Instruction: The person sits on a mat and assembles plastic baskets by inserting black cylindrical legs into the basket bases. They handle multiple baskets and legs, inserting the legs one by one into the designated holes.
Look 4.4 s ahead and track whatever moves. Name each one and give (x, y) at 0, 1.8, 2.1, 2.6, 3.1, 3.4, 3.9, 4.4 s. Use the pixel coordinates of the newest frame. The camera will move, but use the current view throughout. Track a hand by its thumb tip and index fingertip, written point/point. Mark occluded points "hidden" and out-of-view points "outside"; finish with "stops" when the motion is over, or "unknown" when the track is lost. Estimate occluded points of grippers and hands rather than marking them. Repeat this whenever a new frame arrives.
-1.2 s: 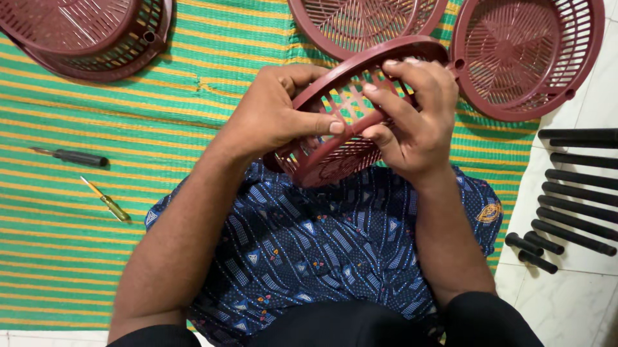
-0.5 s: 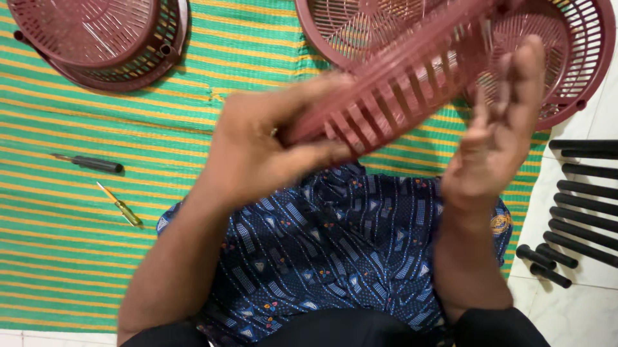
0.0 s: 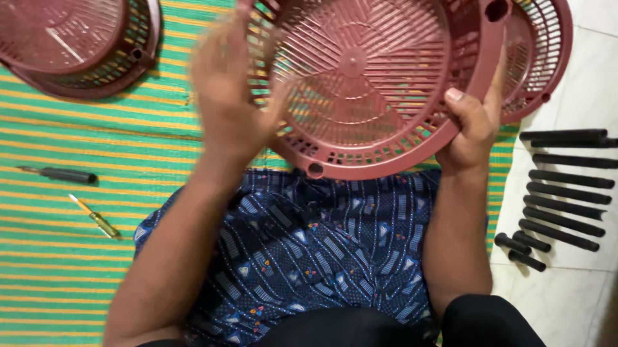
maroon plastic basket: (367, 64) (349, 85) (394, 47) outside stops
shallow maroon plastic basket: (68, 35) (68, 35) (68, 35) (68, 35) outside hidden (367, 7) outside
left hand: (296, 81)/(242, 16) (229, 32)/(241, 34) (238, 23)/(248, 32) (174, 59)/(155, 31) outside (184, 7)/outside outside (201, 27)/outside
right hand: (456, 103)/(481, 40) (463, 133)/(497, 68) (477, 78)/(477, 58) (364, 96)/(360, 76) (357, 95)/(353, 70) (406, 72)/(429, 14) (434, 62)/(444, 28) (469, 160)/(501, 74)

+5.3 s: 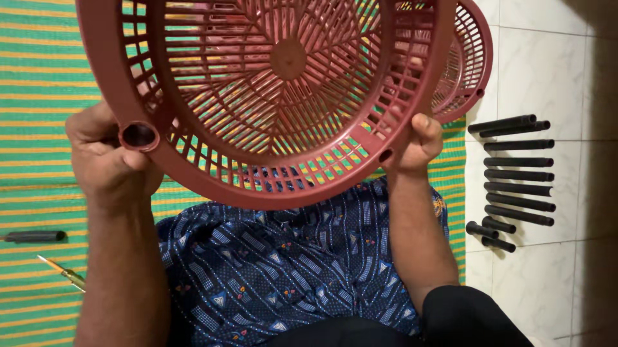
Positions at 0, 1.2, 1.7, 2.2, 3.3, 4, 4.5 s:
maroon plastic basket: (277, 25) (277, 25) (277, 25) (284, 23) outside outside outside
shallow maroon plastic basket: (275, 67) (286, 80) (258, 165) (283, 177) (279, 150) stops
maroon plastic basket: (271, 89) (271, 89) (271, 89) (271, 89) outside (22, 136) (22, 136)
maroon plastic basket: (461, 63) (461, 63) (461, 63) (461, 63) (461, 63) (461, 63) (452, 85)
left hand: (133, 158)/(146, 112) (118, 125)/(147, 98) (181, 157)/(174, 153) (212, 158)/(208, 156) outside outside (231, 109)/(232, 97)
right hand: (424, 118)/(399, 87) (422, 117)/(407, 74) (350, 142)/(340, 138) (365, 56)/(343, 57) (53, 39)/(74, 36) (450, 91)/(455, 98) (437, 86)/(442, 82)

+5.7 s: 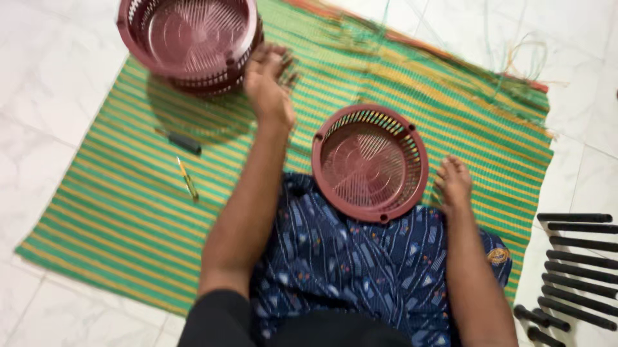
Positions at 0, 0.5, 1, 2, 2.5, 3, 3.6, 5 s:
shallow maroon plastic basket: (370, 164) (362, 153) (396, 130) (398, 155) (424, 151) stops
short black plastic leg: (532, 317) (532, 317) (532, 317) (532, 317) (532, 317) (546, 292) (425, 179) (443, 172)
right hand: (442, 162)/(446, 157) (408, 154)/(408, 153) (446, 151)/(455, 143) (442, 185)/(447, 177) (550, 291)/(565, 294) (534, 287)/(560, 291) (427, 182)/(432, 166) (435, 182)/(444, 169)

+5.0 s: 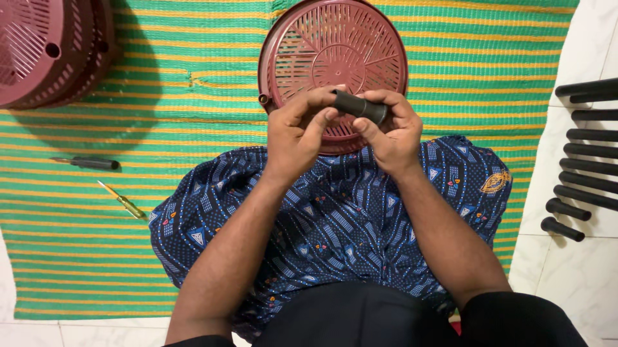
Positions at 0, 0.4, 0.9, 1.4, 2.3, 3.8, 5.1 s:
shallow maroon plastic basket: (334, 69) (334, 69) (334, 69) (334, 69) (303, 48) (275, 35) (267, 52)
short black plastic leg: (361, 107) (358, 110) (349, 118) (402, 91) (384, 64) (282, 101) (289, 120)
left hand: (332, 110)/(335, 98) (326, 109)/(332, 101) (320, 120)/(314, 117) (210, 45)/(221, 58) (246, 60)/(233, 39) (260, 88)/(231, 31) (260, 89)/(232, 29)
right hand: (357, 122)/(369, 96) (355, 123)/(367, 99) (347, 129)/(359, 111) (402, 98)/(419, 79) (398, 69)/(395, 58) (300, 109)/(304, 94) (298, 107)/(308, 82)

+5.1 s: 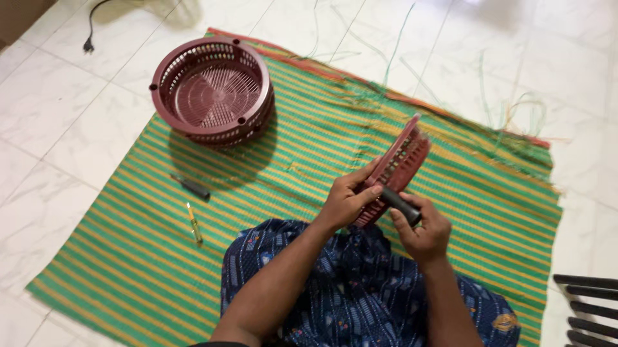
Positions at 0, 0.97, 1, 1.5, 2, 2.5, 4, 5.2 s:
shallow maroon plastic basket: (394, 172) (389, 164) (385, 164) (383, 157) (387, 155) (400, 178) (453, 204) (392, 193)
short black plastic leg: (400, 205) (400, 191) (398, 190) (400, 195) (404, 197) (408, 206) (384, 267) (478, 224)
left hand: (380, 187)/(379, 156) (378, 179)/(375, 146) (378, 179)/(375, 146) (383, 183)/(380, 149) (384, 189)/(382, 153) (388, 201)/(388, 160) (364, 188)/(384, 175) (385, 202)/(379, 188)
right hand: (396, 207)/(405, 197) (402, 186)/(402, 191) (403, 184)/(401, 192) (408, 189)/(401, 199) (402, 199)/(405, 197) (418, 207)/(412, 215) (376, 270)/(392, 253) (468, 217)/(466, 219)

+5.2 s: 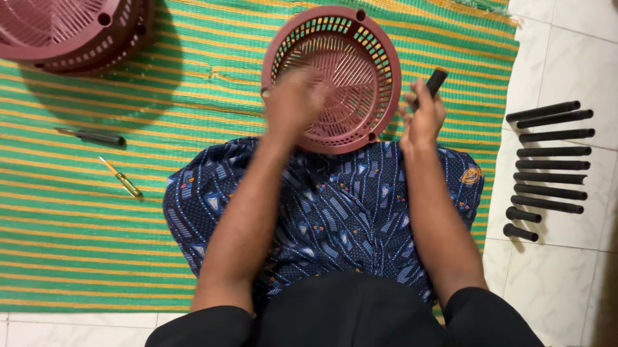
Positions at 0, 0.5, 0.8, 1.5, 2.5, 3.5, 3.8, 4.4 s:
shallow maroon plastic basket: (331, 80) (334, 76) (357, 70) (413, 67) (415, 70) (334, 49) (320, 30) (343, 69)
short black plastic leg: (431, 88) (409, 59) (443, 59) (510, 72) (525, 83) (434, 78) (363, 98) (378, 92)
left hand: (325, 93)/(315, 78) (282, 102)/(261, 94) (306, 93)/(293, 79) (349, 103)/(342, 106) (334, 103)/(339, 76) (252, 46)/(221, 22) (328, 75)/(312, 39) (322, 73)/(335, 55)
right hand: (419, 82)/(418, 85) (397, 57)/(397, 57) (434, 52)/(427, 52) (482, 57)/(459, 45) (511, 82)/(489, 80) (407, 74)/(417, 70) (351, 83)/(364, 79) (351, 86)/(363, 80)

